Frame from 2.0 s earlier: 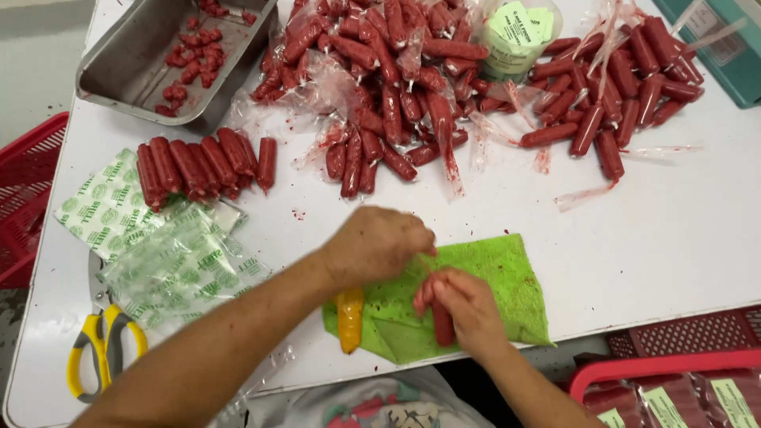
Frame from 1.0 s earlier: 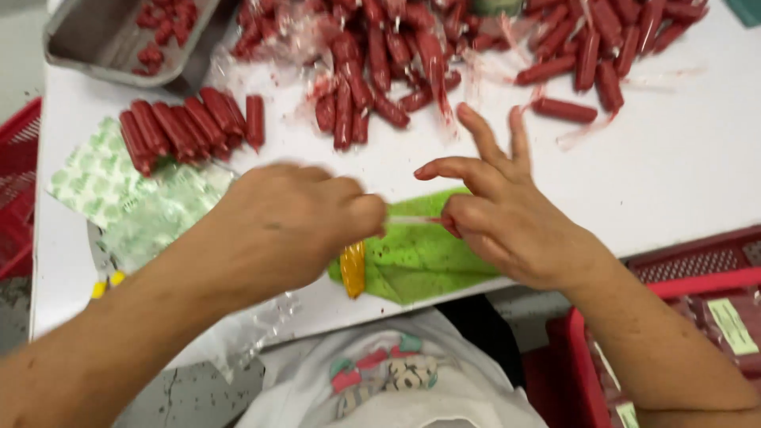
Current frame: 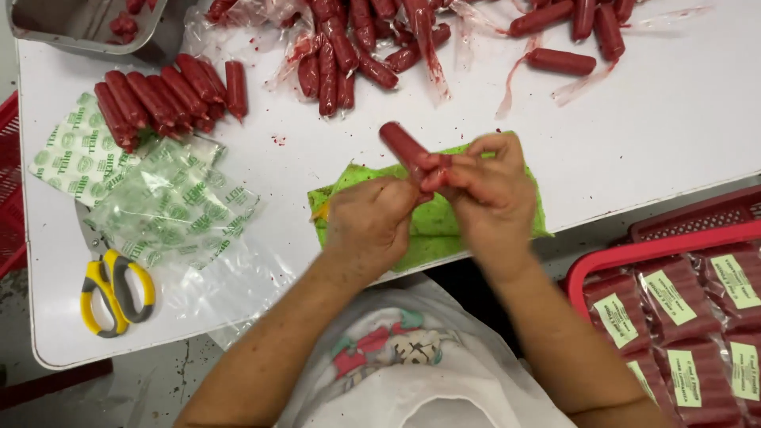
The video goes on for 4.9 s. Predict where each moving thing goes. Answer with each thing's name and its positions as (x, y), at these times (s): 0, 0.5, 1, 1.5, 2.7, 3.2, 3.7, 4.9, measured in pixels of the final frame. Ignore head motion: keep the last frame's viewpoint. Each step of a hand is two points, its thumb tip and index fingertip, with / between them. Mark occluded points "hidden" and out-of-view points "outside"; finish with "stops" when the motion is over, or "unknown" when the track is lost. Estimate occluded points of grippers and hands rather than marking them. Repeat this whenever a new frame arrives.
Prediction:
red sausage in clear casing: (405, 147) (429, 196) hidden hidden hidden hidden hidden hidden
red sausage in clear casing: hidden hidden hidden hidden (393, 191) (341, 215) (329, 235) (212, 132)
left hand: (415, 196)/(423, 200) (448, 210)/(421, 194) (446, 156)/(459, 161) (370, 25)/(328, 25) (402, 200)/(390, 212) (331, 239)/(338, 170) (319, 244)/(298, 249) (138, 96)/(159, 93)
right hand: (433, 181)/(429, 182) (439, 199)/(428, 189) (427, 166)/(426, 164) outside (431, 179)/(412, 172) (350, 201)/(345, 206) (282, 197)/(304, 203) (195, 137)/(199, 156)

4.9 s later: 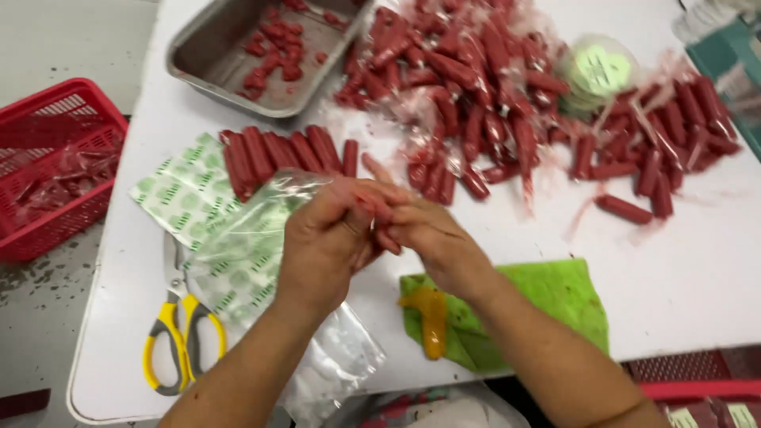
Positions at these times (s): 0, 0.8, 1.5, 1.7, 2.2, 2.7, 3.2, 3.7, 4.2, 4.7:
red sausage in clear casing: (378, 226) (510, 360) (513, 321) (518, 319) (530, 315) (660, 209) stops
red sausage in clear casing: hidden hidden hidden hidden hidden hidden (507, 214) (535, 270) (515, 386) (537, 379)
left hand: (378, 204)/(394, 205) (506, 384)/(522, 384) (571, 357)/(543, 318) (561, 342)/(525, 316) (540, 234)/(540, 241) (519, 159)/(520, 156) (489, 271)/(480, 274) (609, 284)/(608, 268) (456, 356)/(505, 378) (558, 365)/(564, 365)
right hand: (392, 240)/(375, 250) (582, 404)/(560, 410) (558, 337)/(543, 334) (534, 321)/(531, 302) (537, 282)/(526, 285) (583, 199)/(580, 163) (504, 230)/(501, 215) (534, 287)/(522, 274) (534, 379)/(527, 377) (597, 368)/(592, 369)

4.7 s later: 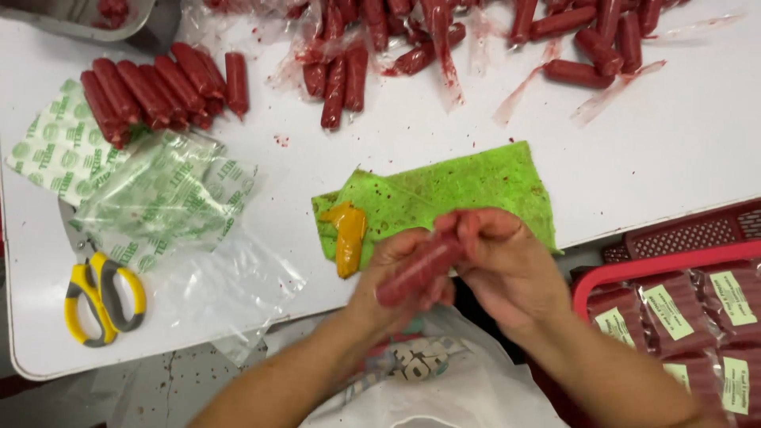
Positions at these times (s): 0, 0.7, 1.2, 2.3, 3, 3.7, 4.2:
red sausage in clear casing: (419, 270) (436, 202) hidden (589, 19) stops
red sausage in clear casing: hidden hidden hidden hidden (442, 225) (418, 208) (448, 205)
left hand: (435, 251)/(448, 250) (459, 216)/(424, 195) (463, 174)/(472, 175) (346, 143)/(334, 118) (350, 267)/(366, 260) (458, 228)/(467, 241) (482, 240)/(454, 194)
right hand: (461, 246)/(460, 249) (448, 201)/(436, 190) (440, 192)/(440, 189) (408, 92)/(401, 91) (425, 267)/(422, 264) (461, 209)/(462, 211) (466, 214)/(448, 214)

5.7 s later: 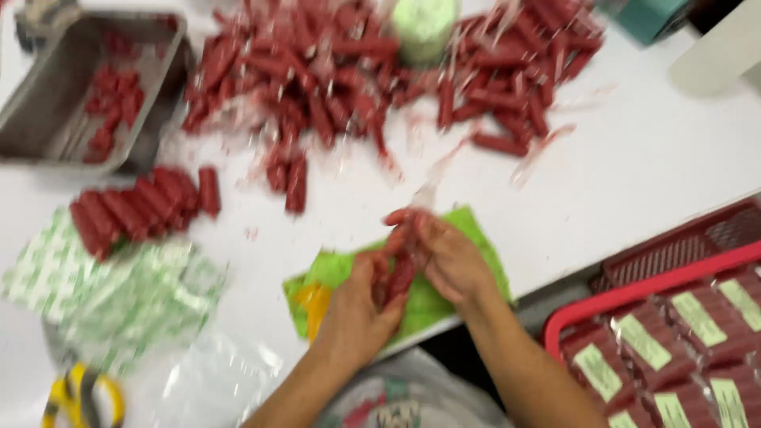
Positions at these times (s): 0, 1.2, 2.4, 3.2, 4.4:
red sausage in clear casing: (402, 271) (416, 390) (412, 234) (423, 223) (392, 254)
small yellow tape-wrapped tool: (315, 307) (315, 307) (316, 293) (436, 236) (298, 228)
left hand: (405, 289)/(385, 263) (378, 381)/(382, 378) (320, 315)/(314, 290) (423, 244)/(423, 221) (398, 232)/(385, 209)
right hand: (417, 213)/(393, 219) (421, 391)/(420, 397) (415, 221)/(416, 203) (427, 219)/(428, 208) (401, 241)/(417, 216)

